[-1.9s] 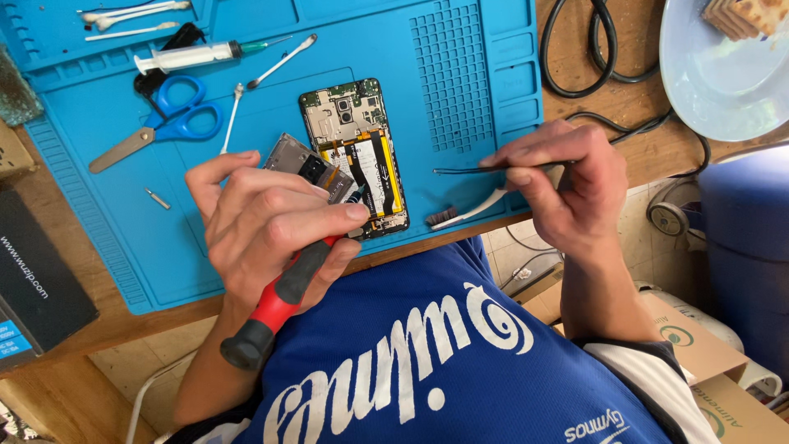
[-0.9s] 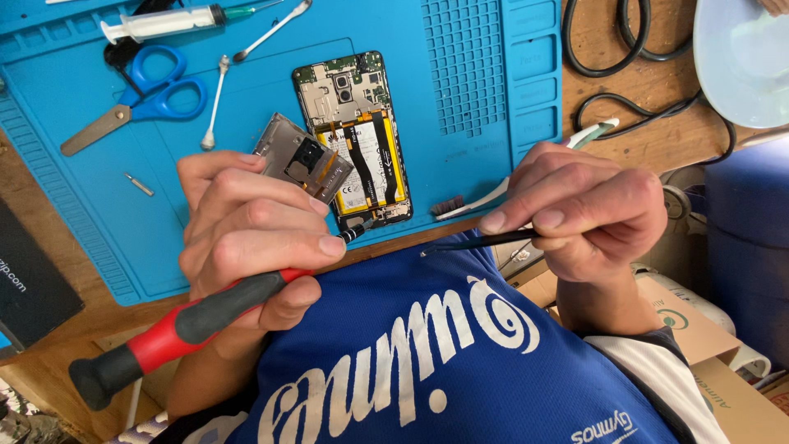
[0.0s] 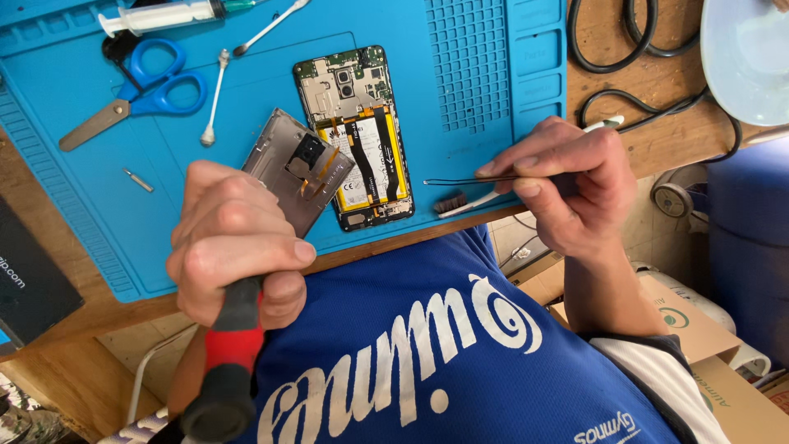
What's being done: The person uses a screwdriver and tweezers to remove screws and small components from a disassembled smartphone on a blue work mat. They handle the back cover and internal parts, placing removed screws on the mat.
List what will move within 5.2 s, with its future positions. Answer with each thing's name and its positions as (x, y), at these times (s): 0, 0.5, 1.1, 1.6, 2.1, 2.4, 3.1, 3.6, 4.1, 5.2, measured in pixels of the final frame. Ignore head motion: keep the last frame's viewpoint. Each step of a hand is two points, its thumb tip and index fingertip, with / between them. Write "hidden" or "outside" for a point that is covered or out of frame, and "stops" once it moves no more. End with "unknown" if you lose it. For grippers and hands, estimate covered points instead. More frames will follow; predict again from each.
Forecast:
red and black screwdriver: (234, 335) (319, 277) (335, 270) (297, 266) (248, 269) (208, 264) (217, 265) (223, 266) (220, 273) (218, 265)
black curved tweezers: (503, 179) (548, 159) (526, 167) (517, 171) (559, 136) (559, 125) (544, 134) (565, 122) (564, 114) (531, 125)
left hand: (293, 278)/(297, 247) (344, 250)/(328, 225) (354, 245)/(333, 222) (329, 255)/(320, 213) (277, 270)/(292, 228) (231, 276)/(274, 238) (261, 266)/(276, 237) (256, 277)/(273, 242) (249, 283)/(269, 245) (254, 278)/(270, 233)
right hand: (523, 180)/(537, 169) (574, 163)/(590, 152) (534, 166)/(540, 163) (525, 169)/(532, 167) (575, 146)/(592, 131) (577, 133)/(593, 115) (516, 131)/(549, 130) (541, 119)/(567, 118) (540, 111)/(573, 107) (508, 118)/(525, 120)

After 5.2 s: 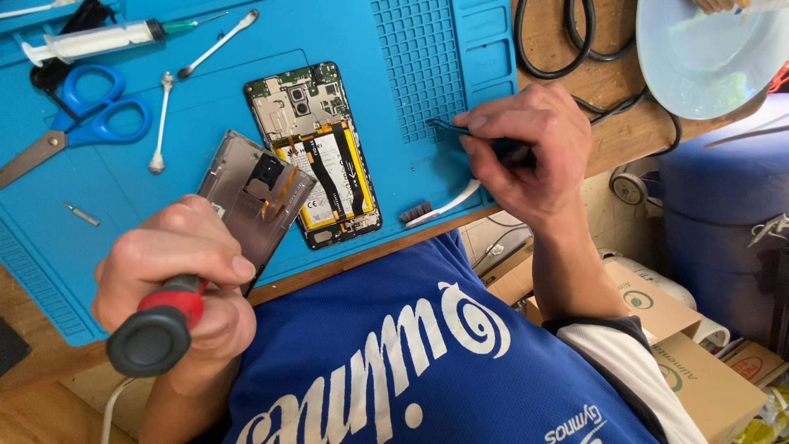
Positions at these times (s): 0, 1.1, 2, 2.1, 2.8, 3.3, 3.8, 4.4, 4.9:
red and black screwdriver: (173, 306) (180, 312) (182, 310) (180, 305) (183, 306) (230, 299) (248, 294) (257, 292) (256, 292)
black curved tweezers: (487, 136) (474, 138) (484, 154) (483, 174) (423, 220) (427, 213) stops
left hand: (212, 318)/(231, 263) (227, 265)/(235, 269) (229, 299)/(239, 268) (218, 294)/(244, 263) (254, 288)/(281, 237) (288, 260)/(300, 238) (303, 257)/(316, 240) (313, 258)/(321, 238) (315, 260)/(323, 236)
right hand: (465, 130)/(481, 131) (457, 134)/(470, 130) (464, 149)/(489, 147) (456, 172)/(482, 166) (406, 221)/(422, 214) (409, 211)/(425, 207) (404, 215)/(424, 212) (404, 214)/(419, 206) (410, 209)/(431, 207)

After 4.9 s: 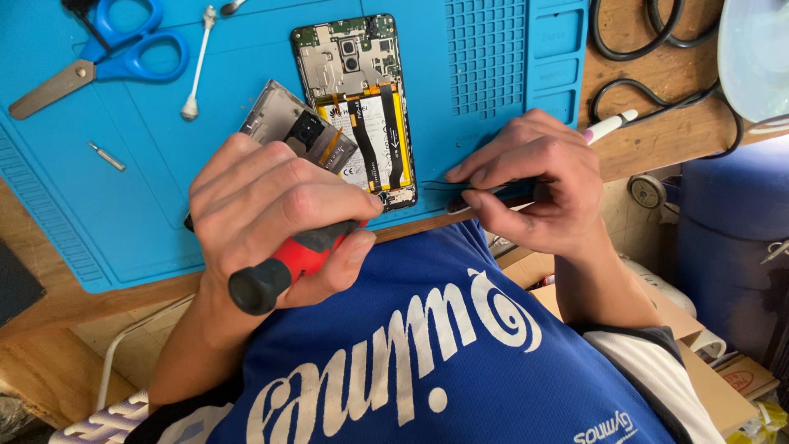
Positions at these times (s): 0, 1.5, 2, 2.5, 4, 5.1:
red and black screwdriver: (300, 255) (495, 245) (659, 165) (548, 166) (474, 238) (453, 299)
black curved tweezers: (487, 187) (512, 93) stops
left hand: (369, 227)/(372, 203) (457, 217)/(443, 171) (398, 186)/(397, 188) (398, 176)/(404, 192) (395, 190)/(391, 191) (457, 283)/(447, 244)
right hand: (460, 184)/(485, 184) (507, 279)/(528, 241) (684, 182)/outside (582, 170)/(656, 158) (463, 258)/(516, 277) (480, 314)/(466, 327)

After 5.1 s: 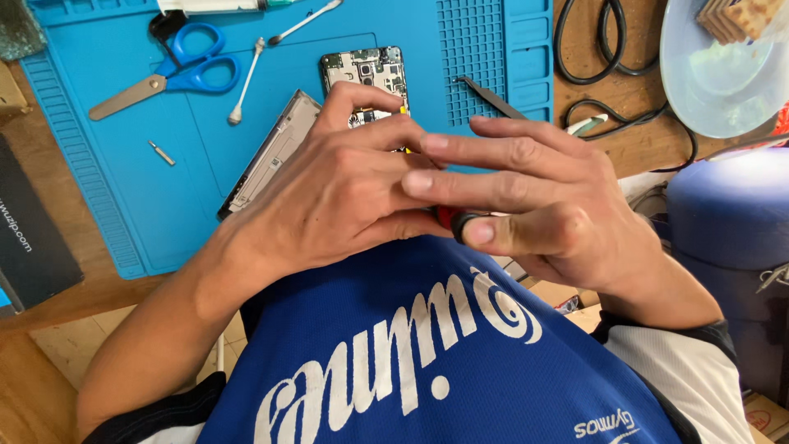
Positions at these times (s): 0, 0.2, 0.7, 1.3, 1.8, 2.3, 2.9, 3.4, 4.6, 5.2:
red and black screwdriver: (451, 218) (464, 218) (473, 218) (474, 206) (471, 189) (469, 201) (448, 200) stops
left hand: (455, 222)/(446, 202) (452, 213)/(484, 157) (450, 202)/(454, 190) (456, 205)/(443, 194) (468, 200)/(443, 169) (477, 205)/(452, 171) (452, 204)/(444, 188) (338, 130)/(335, 129) (327, 116)/(327, 130) (330, 130)/(327, 137)
right hand: (473, 236)/(462, 232) (459, 238)/(498, 235) (474, 224)/(490, 237) (497, 219)/(490, 222) (498, 214)/(500, 206) (461, 253)/(502, 220) (473, 215)/(481, 211) (428, 236)/(473, 195) (427, 230)/(487, 198) (424, 221)/(500, 206)

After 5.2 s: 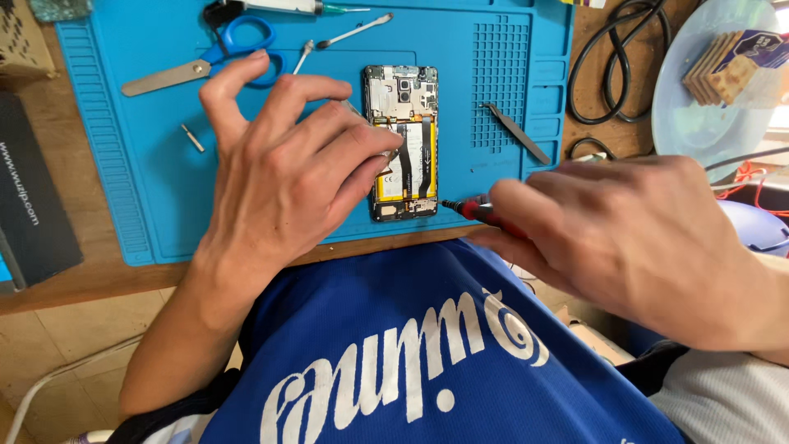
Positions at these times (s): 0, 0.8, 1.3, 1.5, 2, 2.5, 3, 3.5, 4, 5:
red and black screwdriver: (488, 215) (508, 221) (512, 218) (478, 227) (515, 213) (498, 223) (509, 212) (506, 215) (522, 202) (620, 185)
left hand: (392, 136)/(389, 141) (393, 164)/(397, 156) (397, 166)/(400, 160) (396, 164)/(400, 155) (398, 156)/(404, 158) (402, 149)/(402, 152) (401, 154)/(405, 151) (406, 152)/(407, 152) (409, 154)/(412, 161) (446, 202)/(456, 189)
right hand: (469, 230)/(541, 223) (506, 233)/(506, 212) (474, 232)/(557, 210) (501, 238)/(526, 238) (482, 228)/(563, 204) (510, 220)/(523, 217) (483, 244)/(536, 204) (495, 213)/(536, 201) (468, 228)/(573, 198) (659, 165)/(666, 180)

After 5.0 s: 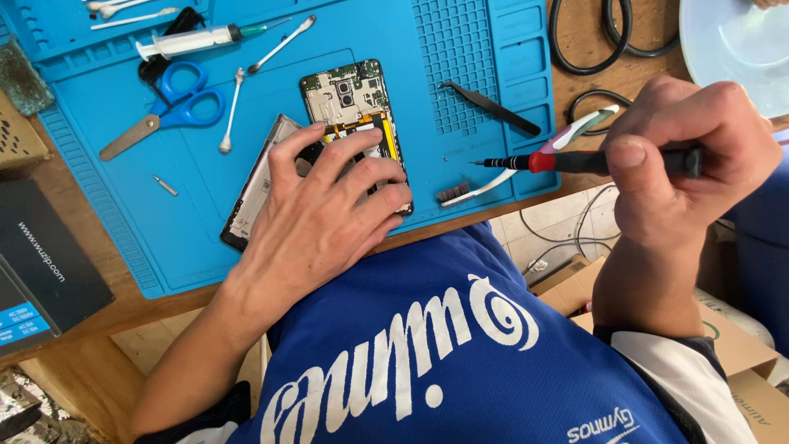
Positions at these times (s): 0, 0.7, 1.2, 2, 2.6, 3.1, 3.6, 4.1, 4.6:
red and black screwdriver: (586, 162) (596, 151) (508, 259) (357, 257) (381, 247) (391, 246) (397, 252) (402, 255) (345, 214)
black curved tweezers: (493, 109) (493, 109) (493, 109) (504, 121) (561, 91) (560, 88) (557, 86) (564, 88) (466, 169)
white and pink toothbrush: (536, 155) (536, 155) (536, 155) (536, 155) (535, 131) (515, 128) (515, 128) (515, 128) (537, 126)
left hand: (400, 206)/(401, 193) (391, 184)/(408, 201) (473, 217)/(476, 199) (393, 220)/(397, 200) (417, 208)/(419, 190) (419, 206)/(421, 184) (415, 208)/(419, 193) (407, 213)/(414, 196) (372, 218)/(381, 201)
right hand: (623, 132)/(650, 145) (621, 175)/(667, 136) (515, 315)/(564, 275) (520, 105)/(535, 111) (569, 82)/(591, 73) (565, 80)/(589, 74) (562, 78)/(580, 77) (569, 76)/(586, 82) (501, 169)/(508, 179)

